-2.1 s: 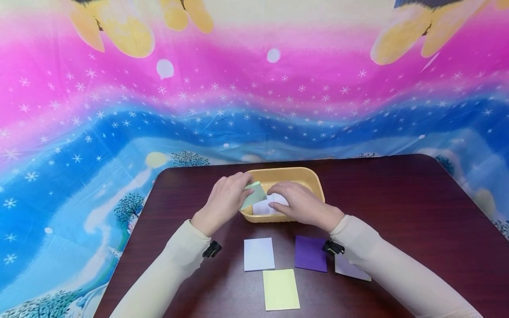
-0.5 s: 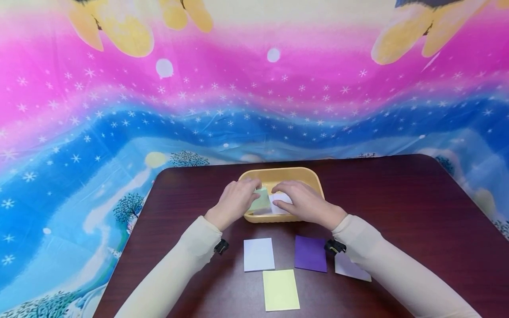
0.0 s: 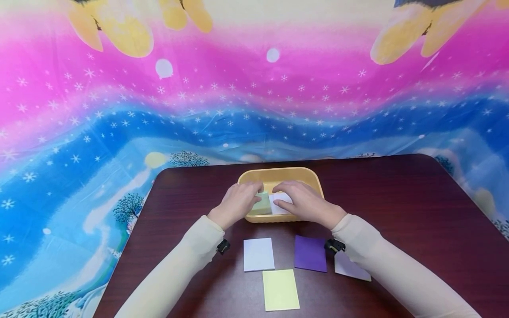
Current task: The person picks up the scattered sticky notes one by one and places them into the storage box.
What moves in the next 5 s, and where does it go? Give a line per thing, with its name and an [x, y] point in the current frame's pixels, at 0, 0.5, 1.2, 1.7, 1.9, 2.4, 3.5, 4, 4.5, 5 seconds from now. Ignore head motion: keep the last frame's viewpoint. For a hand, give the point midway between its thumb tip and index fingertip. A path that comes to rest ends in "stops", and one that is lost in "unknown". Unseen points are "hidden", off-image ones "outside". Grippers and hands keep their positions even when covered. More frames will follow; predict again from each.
left hand: [264, 198] [265, 199] [264, 194] [264, 193] [265, 194] [268, 195] [273, 193] [278, 195] [282, 199] [287, 203]

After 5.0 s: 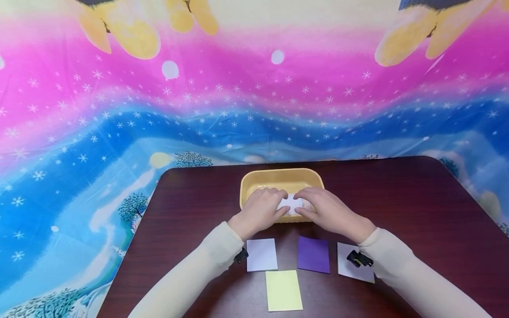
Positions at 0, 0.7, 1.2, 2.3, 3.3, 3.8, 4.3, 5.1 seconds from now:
left hand: [291, 204] [299, 206] [304, 210] [311, 214] [319, 225] [323, 231] [327, 238] [327, 248]
right hand: [297, 206] [306, 208] [311, 210] [326, 213] [336, 220] [339, 228] [340, 235] [345, 245]

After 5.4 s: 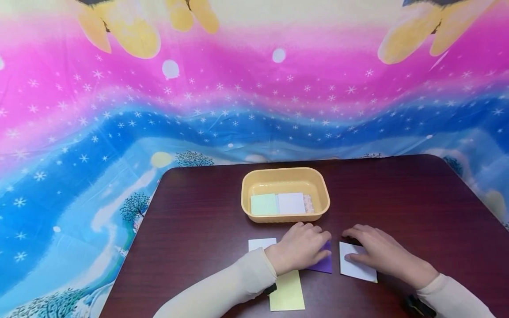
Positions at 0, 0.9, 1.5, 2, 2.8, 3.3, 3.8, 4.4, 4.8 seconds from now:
white sticky note pad: [358, 261] [358, 263] [358, 264] [359, 263] [362, 258] [362, 253] [364, 246] [365, 238] [363, 233]
left hand: [332, 249] [331, 250] [330, 249] [332, 251] [334, 249] [335, 247] [335, 242] [337, 236] [337, 232]
right hand: [348, 248] [349, 251] [350, 254] [351, 254] [354, 244] [356, 240] [360, 236] [360, 229] [358, 224]

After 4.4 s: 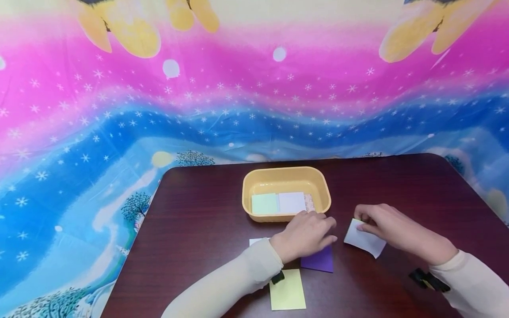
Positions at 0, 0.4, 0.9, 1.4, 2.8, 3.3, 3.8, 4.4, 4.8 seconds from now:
white sticky note pad: [366, 238] [364, 233] [364, 228] [361, 224] [353, 211] [347, 210] [341, 208] [334, 205] [329, 202]
left hand: [338, 235] [338, 231] [338, 225] [335, 219] [324, 211] [321, 208] [317, 205] [313, 202] [310, 200]
right hand: [361, 228] [359, 223] [359, 219] [356, 215] [347, 202] [342, 201] [335, 199] [328, 196] [324, 193]

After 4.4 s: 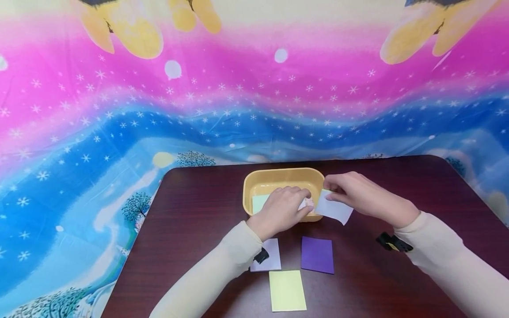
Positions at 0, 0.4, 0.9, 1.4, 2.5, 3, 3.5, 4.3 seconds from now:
white sticky note pad: [335, 206] [330, 203] [324, 199] [318, 197] [308, 201] [307, 202] stops
left hand: [314, 203] [311, 201] [307, 199] [304, 197] [297, 197] [296, 196] stops
right hand: [329, 197] [325, 194] [319, 191] [312, 189] [302, 193] [299, 196] unknown

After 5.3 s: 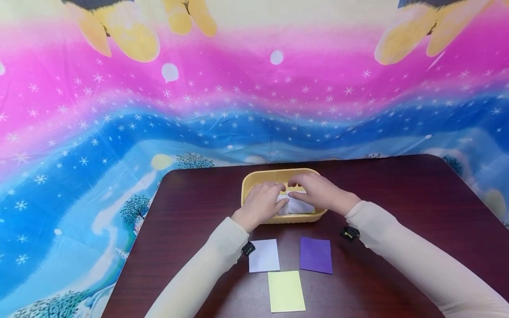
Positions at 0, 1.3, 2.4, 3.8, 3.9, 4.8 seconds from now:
left hand: [289, 195] [286, 199] [282, 201] [274, 207] [273, 208] [269, 212]
right hand: [290, 192] [292, 196] [291, 202] [287, 213] [286, 215] [283, 222]

